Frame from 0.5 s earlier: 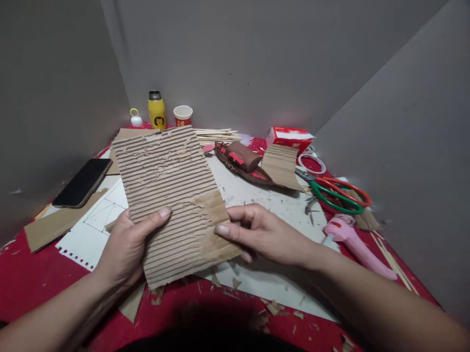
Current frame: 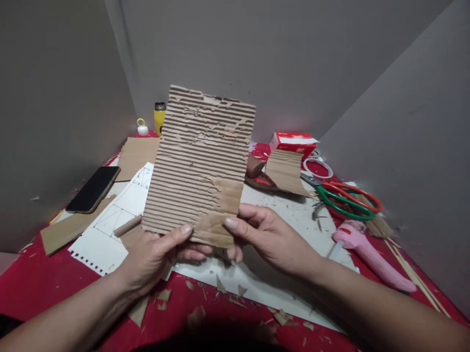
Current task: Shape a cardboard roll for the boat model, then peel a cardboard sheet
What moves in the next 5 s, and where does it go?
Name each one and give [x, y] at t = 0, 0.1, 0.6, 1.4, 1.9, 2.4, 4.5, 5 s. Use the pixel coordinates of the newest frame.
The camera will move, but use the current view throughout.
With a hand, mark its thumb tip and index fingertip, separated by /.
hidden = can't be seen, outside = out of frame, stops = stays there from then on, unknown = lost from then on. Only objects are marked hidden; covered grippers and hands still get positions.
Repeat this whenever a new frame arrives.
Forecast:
corrugated cardboard sheet: [200, 166] [194, 175] [189, 166] [206, 192] [183, 219] [160, 181] [173, 194] [305, 201]
green and orange scissors: [336, 197] [336, 197] [336, 197] [336, 197] [336, 197] [336, 197] outside [457, 198]
cardboard boat hull: hidden hidden hidden hidden hidden [218, 161] hidden [179, 180]
left hand: [194, 226]/[205, 227] [191, 224]/[202, 225] [184, 224]/[204, 234] [172, 219]/[183, 202] [186, 231]/[188, 216] [161, 198]/[157, 188] [143, 193]/[156, 193] [186, 192]/[188, 187]
right hand: [222, 222]/[215, 228] [220, 220]/[221, 234] [225, 221]/[234, 240] [235, 201]/[233, 213] [226, 219]/[238, 228] [269, 176]/[283, 202] [385, 178]/[401, 179] [344, 203]/[333, 187]

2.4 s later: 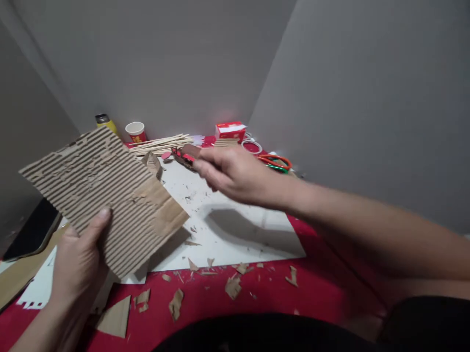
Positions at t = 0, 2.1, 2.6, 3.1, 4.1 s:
corrugated cardboard sheet: [110, 196] [124, 204] [222, 179] [228, 177] [201, 204]
green and orange scissors: [272, 162] [297, 125] [283, 154] [278, 157] [233, 171]
cardboard boat hull: [152, 165] hidden [123, 190] [133, 201] [152, 226]
left hand: [114, 211]/[109, 203] [89, 212]/[108, 209] [137, 199]/[142, 194] unknown
right hand: [194, 167]/[208, 184] [264, 150]/[273, 148] [239, 173]/[237, 164] [245, 168]/[243, 160] [215, 187]/[214, 183]

